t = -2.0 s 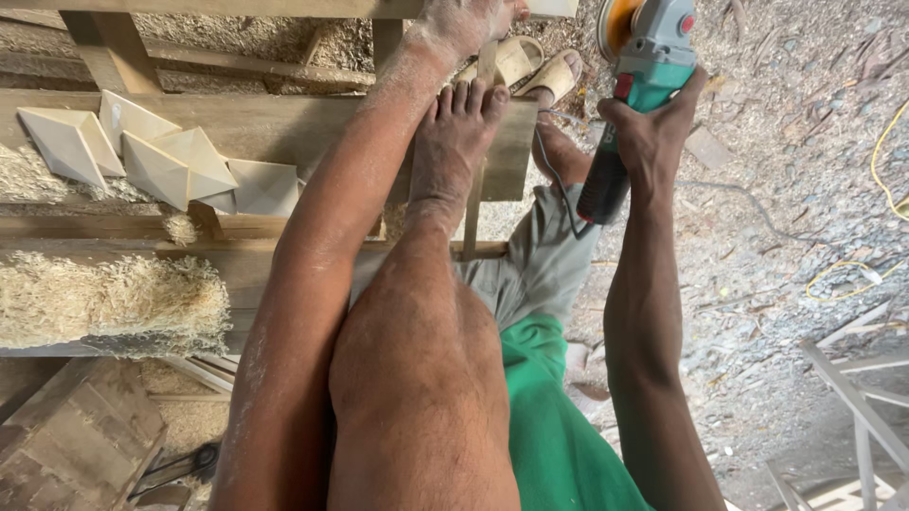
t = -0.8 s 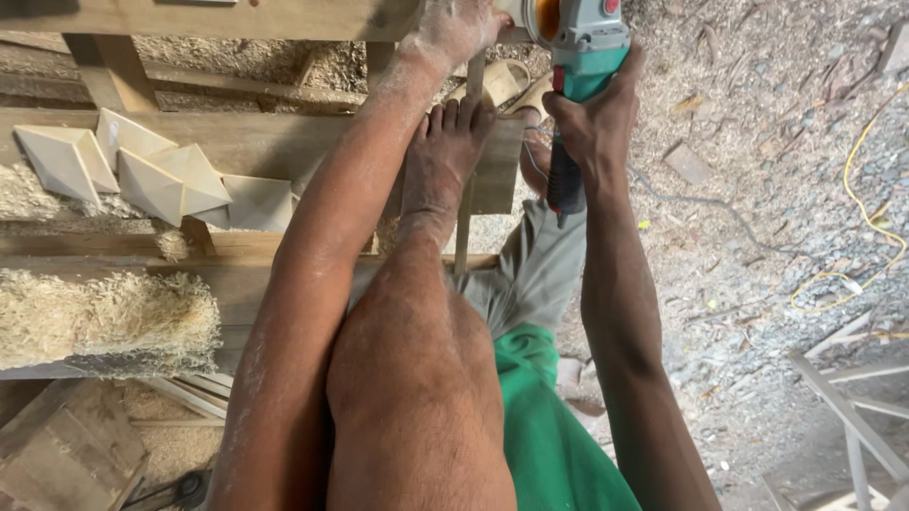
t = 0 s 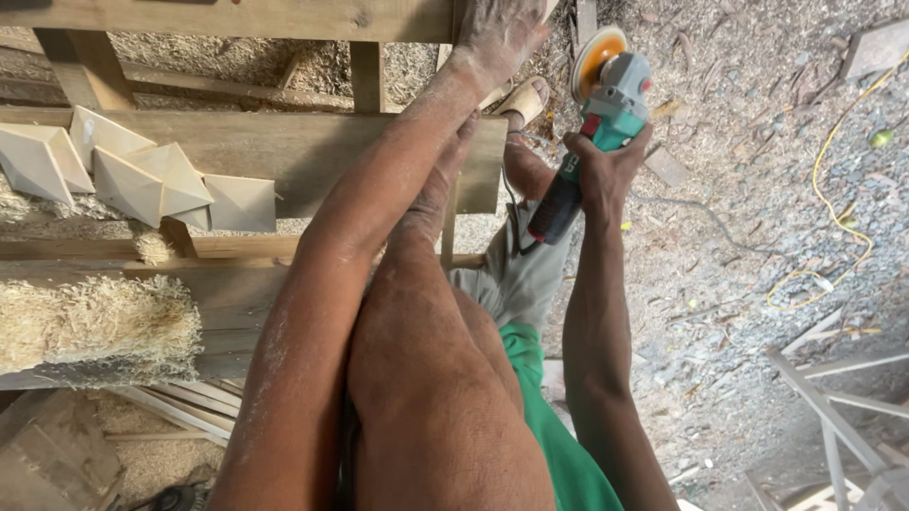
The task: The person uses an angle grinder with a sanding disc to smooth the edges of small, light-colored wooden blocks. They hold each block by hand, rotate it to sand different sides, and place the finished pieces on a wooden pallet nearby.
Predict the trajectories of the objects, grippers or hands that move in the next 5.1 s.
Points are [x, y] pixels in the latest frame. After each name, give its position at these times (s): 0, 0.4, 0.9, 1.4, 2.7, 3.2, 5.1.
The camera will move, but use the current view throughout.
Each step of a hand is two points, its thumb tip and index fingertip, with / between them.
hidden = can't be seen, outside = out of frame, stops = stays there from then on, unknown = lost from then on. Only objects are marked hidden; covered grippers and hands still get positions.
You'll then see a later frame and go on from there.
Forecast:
teal and gray angle grinder with orange sanding disc: [605, 131] [613, 114] [575, 69] [587, 82] [568, 54] [589, 78] [612, 137]
light-colored pyramid-shaped wooden block: [523, 19] [516, 11] [499, 16] [512, 16] hidden [518, 6] [536, 3]
right hand: [574, 140]/[626, 117] [577, 127]/[637, 93] [543, 88]/[598, 44] [556, 93]/[610, 53] [539, 73]/[597, 17] [557, 94]/[612, 57] [577, 147]/[635, 127]

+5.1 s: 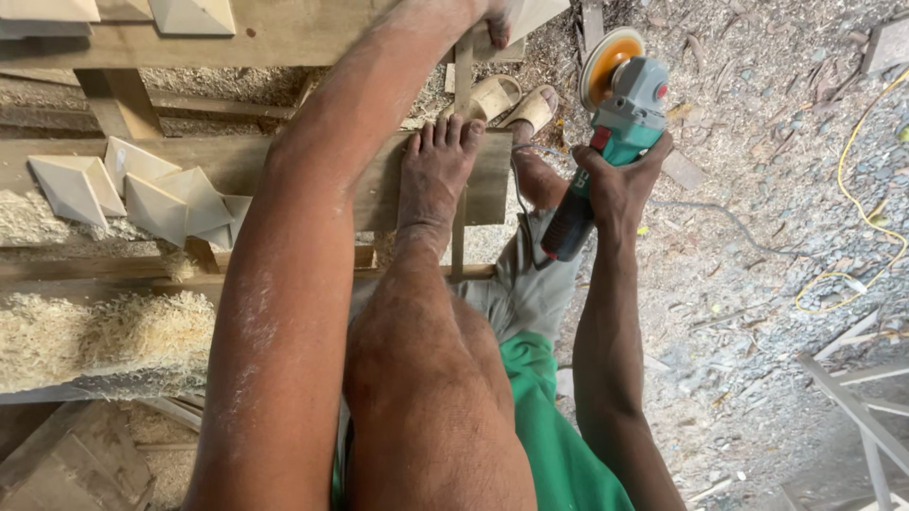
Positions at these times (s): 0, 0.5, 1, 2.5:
teal and gray angle grinder with orange sanding disc: [616, 139] [603, 118] [576, 97] [565, 103]
light-colored pyramid-shaped wooden block: [534, 13] [514, 27] [494, 42] [489, 47]
right hand: [581, 152]/[640, 127] [568, 130]/[628, 90] [548, 117]/[601, 68] [542, 121]/[592, 73]

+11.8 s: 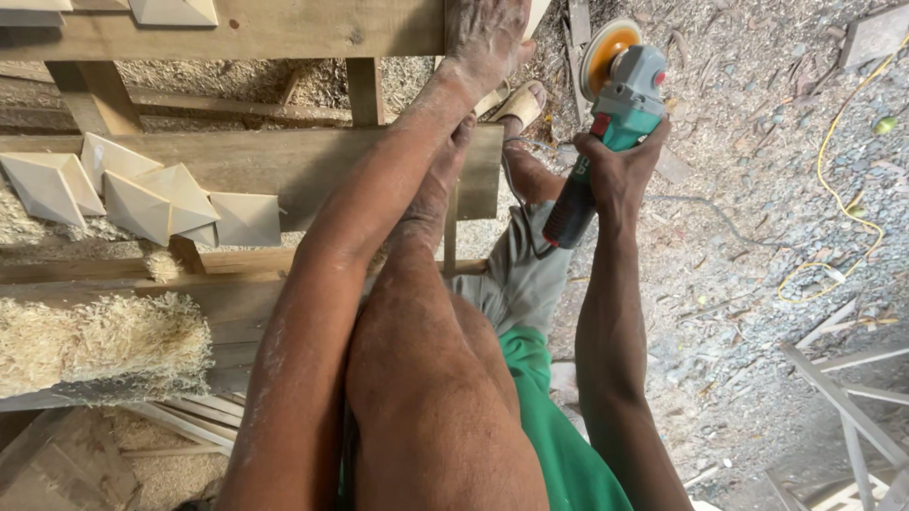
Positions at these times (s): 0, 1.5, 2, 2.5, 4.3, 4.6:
teal and gray angle grinder with orange sanding disc: [614, 131] [571, 93] [575, 95] [595, 62] [597, 146] [585, 167]
light-colored pyramid-shaped wooden block: [535, 14] [490, 29] [494, 30] [499, 27] hidden hidden
left hand: [538, 45]/outside [480, 50]/[468, 10] stops
right hand: [582, 140]/[639, 113] [540, 111]/[590, 69] [545, 110]/[596, 63] [565, 79]/[618, 36] [571, 149]/[621, 120] [559, 169]/[605, 147]

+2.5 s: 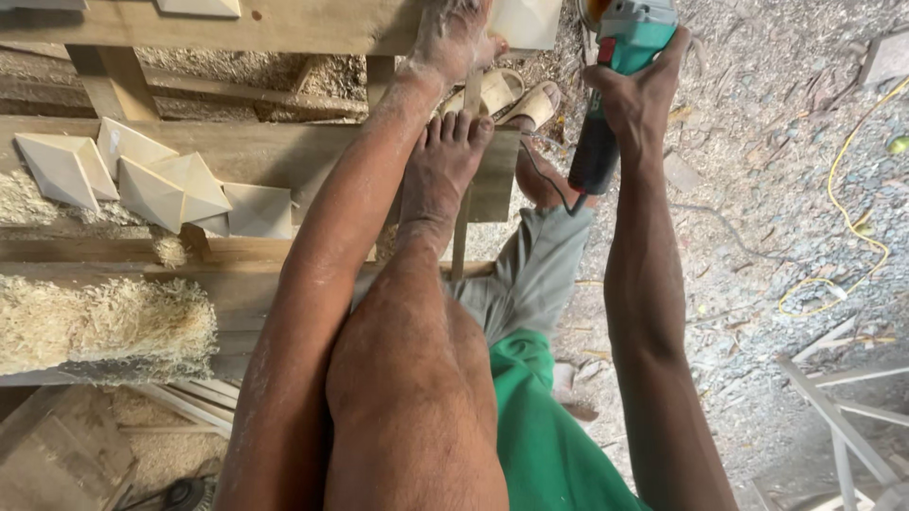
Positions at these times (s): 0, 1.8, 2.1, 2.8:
teal and gray angle grinder with orange sanding disc: [625, 60] [620, 147] [606, 168] [608, 167]
light-colored pyramid-shaped wooden block: [525, 18] hidden hidden [483, 54]
right hand: [592, 76]/[651, 34] [593, 149]/[646, 121] [580, 169]/[628, 148] [578, 176]/[630, 153]

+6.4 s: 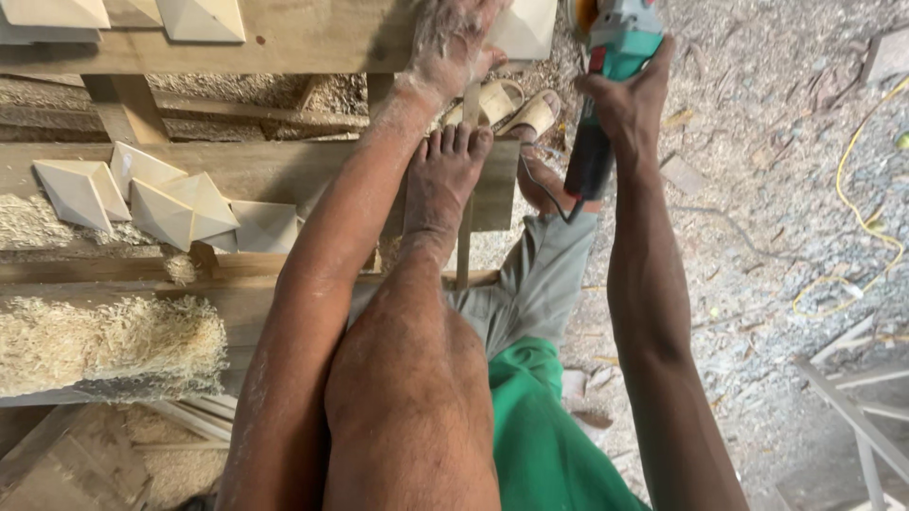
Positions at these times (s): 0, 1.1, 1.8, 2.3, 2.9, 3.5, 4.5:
teal and gray angle grinder with orange sanding disc: [616, 68] [609, 136] [598, 173] [595, 180] [602, 184] [594, 186] [467, 133]
light-colored pyramid-shaped wooden block: [523, 26] [541, 22] [472, 45] [468, 33] [466, 36] [416, 11] [428, 17]
left hand: [503, 53]/outside [517, 52]/outside [454, 44]/[446, 13] [445, 32]/[445, 13] [452, 29]/[441, 13] [421, 34]/[414, 3] [427, 55]/[423, 16]
right hand: [585, 82]/[641, 35] [585, 146]/[630, 116] [578, 180]/[601, 154] [579, 188]/[585, 155] [587, 200]/[583, 168] [570, 209]/[589, 160] [462, 169]/[479, 78]

